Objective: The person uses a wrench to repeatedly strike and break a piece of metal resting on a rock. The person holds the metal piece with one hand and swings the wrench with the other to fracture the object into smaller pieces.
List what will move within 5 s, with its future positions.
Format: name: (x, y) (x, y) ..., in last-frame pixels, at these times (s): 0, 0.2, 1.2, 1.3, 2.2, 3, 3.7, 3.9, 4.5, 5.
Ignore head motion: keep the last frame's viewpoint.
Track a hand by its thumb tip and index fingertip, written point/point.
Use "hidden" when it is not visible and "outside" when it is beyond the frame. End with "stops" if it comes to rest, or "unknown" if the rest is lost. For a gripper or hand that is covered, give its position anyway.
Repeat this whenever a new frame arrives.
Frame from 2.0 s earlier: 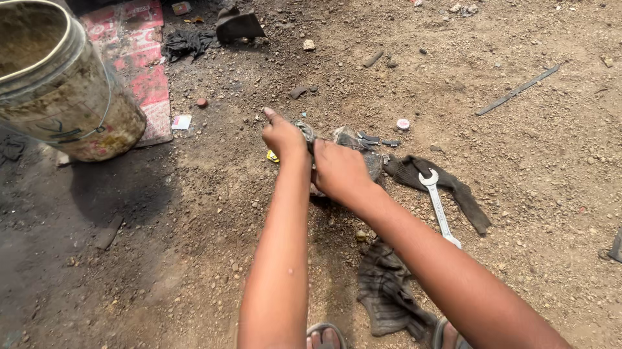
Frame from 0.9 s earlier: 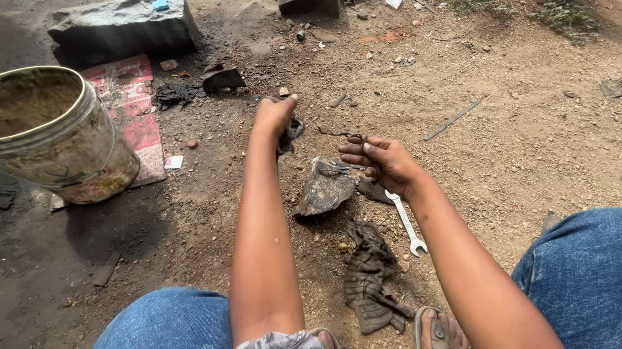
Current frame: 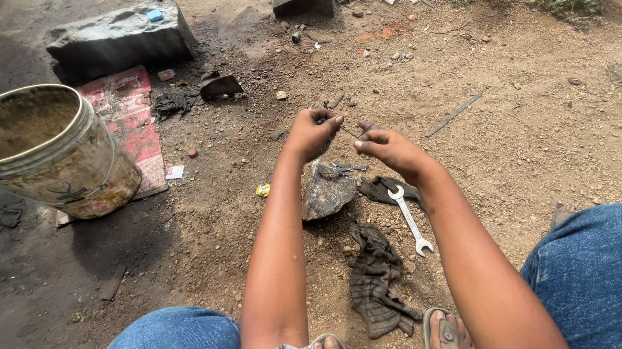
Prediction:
silver open-end wrench: (410, 220) (410, 220) (410, 220) (410, 220) (410, 220) (412, 215) (403, 213) stops
grey patterned rag: (319, 136) (307, 163) (333, 124) (338, 122) (322, 128) (333, 183) (311, 178) (320, 166) (326, 162) (321, 167)
thin black cord: (346, 130) (344, 138) (470, 224) stops
left hand: (340, 121)/(335, 128) (331, 129)/(327, 135) (335, 117)/(333, 94) (337, 116)/(334, 91) (322, 132)/(320, 108) (326, 185)/(323, 175) (304, 166)/(306, 171) (320, 172)/(313, 170) (326, 177)/(326, 172) (317, 182)/(319, 177)
right hand: (355, 147)/(357, 153) (367, 154)/(357, 154) (483, 173)/(480, 172) (475, 168)/(473, 166) (421, 207)/(422, 200) (414, 232)/(420, 220) (412, 231)/(410, 225) (414, 231)/(411, 224) stops

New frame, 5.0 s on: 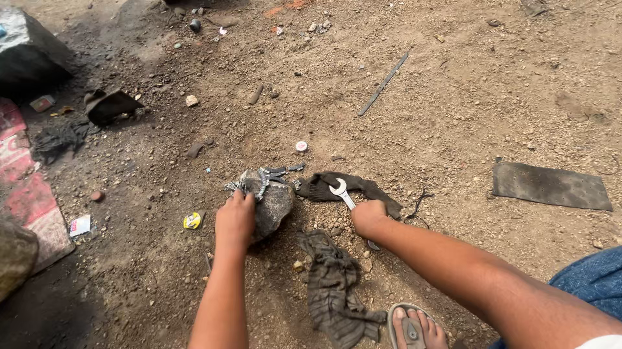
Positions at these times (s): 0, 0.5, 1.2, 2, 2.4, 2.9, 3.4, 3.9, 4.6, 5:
silver open-end wrench: (354, 208) (355, 209) (356, 211) (339, 172) (267, 149) (275, 166) (217, 92) (276, 185) (290, 84) (285, 152)
grey patterned rag: (246, 189) (256, 185) (268, 185) (260, 191) (252, 198) (253, 199) (255, 208) (251, 204) (251, 200) (254, 212)
left hand: (245, 208)/(247, 200) (247, 201)/(248, 199) (259, 200)/(257, 184) (272, 194)/(264, 194) (258, 196)/(240, 182) (261, 195)/(241, 176) (267, 196)/(253, 175) (266, 191)/(248, 172) stops
right hand: (364, 225)/(365, 217) (368, 225)/(366, 218) (364, 226)/(371, 220) (346, 176)/(348, 183) (290, 160)/(299, 165) (301, 151)/(302, 151) (263, 115)/(262, 123) (292, 190)/(302, 195) (333, 116)/(339, 133) (314, 165)/(317, 177)

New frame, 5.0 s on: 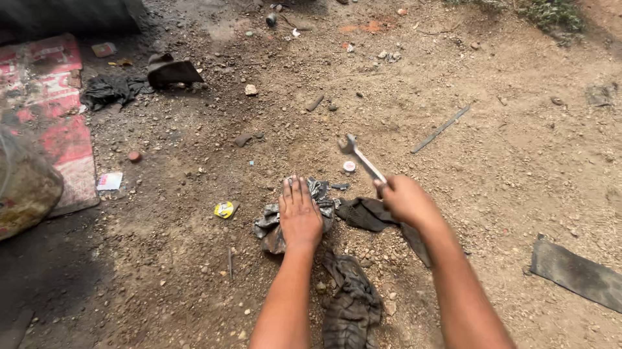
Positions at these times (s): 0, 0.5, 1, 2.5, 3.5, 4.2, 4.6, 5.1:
silver open-end wrench: (369, 167) (383, 182) (350, 198) (385, 171) (359, 201) (357, 213) (563, 164) (578, 127)
grey patterned rag: (294, 211) (292, 217) (282, 216) (284, 216) (299, 209) (292, 218) (292, 210) (293, 208)
left hand: (312, 194)/(299, 171) (311, 198)/(298, 175) (311, 194)/(300, 174) (322, 198)/(312, 174) stops
right hand: (379, 184)/(378, 196) (382, 198)/(375, 207) (355, 206)/(358, 217) (390, 179)/(386, 182) (369, 196)/(367, 211) (357, 220)/(363, 227) (525, 172)/(496, 159) (581, 149)/(542, 143)

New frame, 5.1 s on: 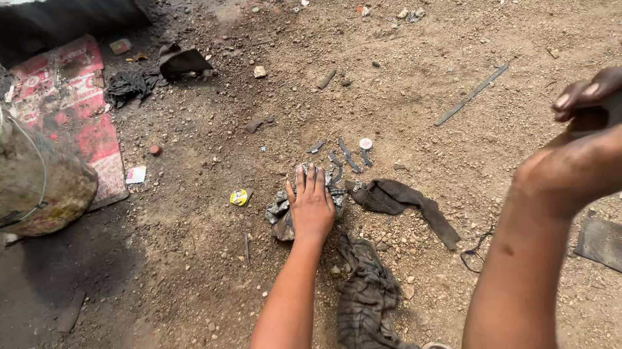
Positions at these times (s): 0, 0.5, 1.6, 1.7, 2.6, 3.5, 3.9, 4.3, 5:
silver open-end wrench: (612, 105) (597, 94) (491, 148) (446, 179) (415, 193) (461, 169) (582, 76) (428, 197) (458, 185)
grey patterned rag: (299, 204) (298, 210) (307, 197) (305, 199) (297, 201) (295, 201) (302, 204) (305, 202) (252, 229)
left hand: (324, 193)/(317, 169) (325, 198)/(316, 174) (326, 203)/(325, 185) (324, 203)/(323, 185) (311, 183)/(303, 178) (310, 183)/(291, 167) (316, 186)/(297, 168) (319, 190)/(308, 173) (243, 252)/(249, 254)
right hand: (616, 133)/(566, 127) (595, 113)/(552, 111) (461, 170)/(453, 177) (432, 196)/(424, 202) (408, 209)/(403, 216) (422, 181)/(403, 185) (605, 58)/(563, 88) (419, 200)/(407, 206) (442, 185)/(435, 187)

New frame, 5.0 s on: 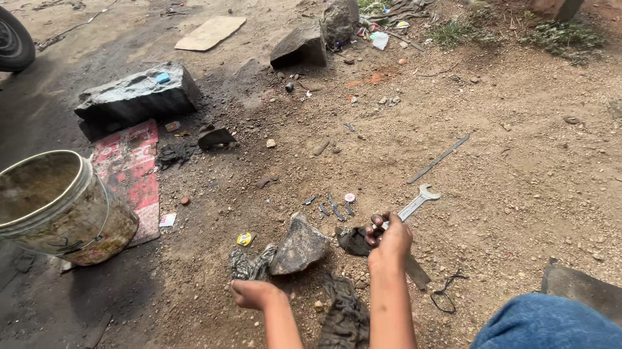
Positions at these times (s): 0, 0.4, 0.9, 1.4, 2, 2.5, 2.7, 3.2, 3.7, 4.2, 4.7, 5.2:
silver open-end wrench: (407, 210) (411, 220) (463, 259) (444, 262) (428, 268) (400, 253) (401, 251) (408, 251) (330, 232) (365, 232) (334, 236) (345, 229)
grey patterned rag: (250, 263) (260, 265) (308, 252) (301, 239) (301, 239) (301, 239) (295, 243) (312, 305) stops
curved dark metal piece: hidden hidden (242, 281) (242, 281) (242, 255) (242, 232) (260, 231) (306, 231) (286, 232) (290, 233) (293, 232) (280, 225)
left hand: (238, 275)/(244, 277) (256, 277)/(254, 276) (277, 239)/(278, 235) (237, 277)/(223, 278) (235, 275)/(224, 268) (246, 237)/(246, 238) (312, 248)/(308, 240) (308, 235)/(306, 233) (283, 239)/(281, 235) (289, 240)/(282, 224) (297, 239)/(278, 222) (279, 231)/(276, 228)
right hand: (396, 211)/(390, 213) (407, 222)/(403, 224) (444, 244)/(443, 245) (420, 249)/(420, 251) (411, 258)/(411, 256) (391, 253)/(389, 256) (391, 252)/(387, 253) (401, 255)/(395, 255) (344, 251)/(345, 256) (368, 248)/(364, 255) (340, 251)/(335, 258) (348, 247)/(343, 252)

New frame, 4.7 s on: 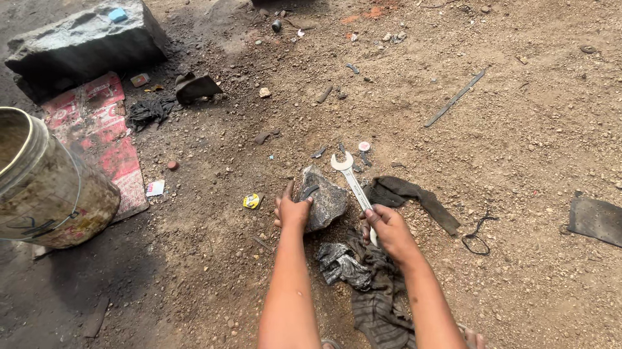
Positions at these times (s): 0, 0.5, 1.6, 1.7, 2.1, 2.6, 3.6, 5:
silver open-end wrench: (359, 194) (369, 187) (339, 194) (335, 195) (338, 197) (337, 177) (392, 152) (331, 192)
curved dark metal piece: (307, 193) (295, 186) (304, 187) (304, 186) (305, 187) (307, 184) (310, 186) (303, 185)
left hand: (312, 200)/(290, 183) (295, 192)/(291, 189) (310, 191)/(269, 186) (311, 191)/(269, 185) (311, 193)/(267, 184) (309, 191)/(267, 184) (310, 194)/(272, 187) (310, 194)/(275, 193)
right hand: (366, 210)/(360, 217) (374, 205)/(367, 211) (348, 203)/(349, 213) (348, 205)/(350, 214) (348, 207)/(347, 214) (346, 192)/(349, 200) (363, 174)/(355, 190) (340, 200)/(349, 217)

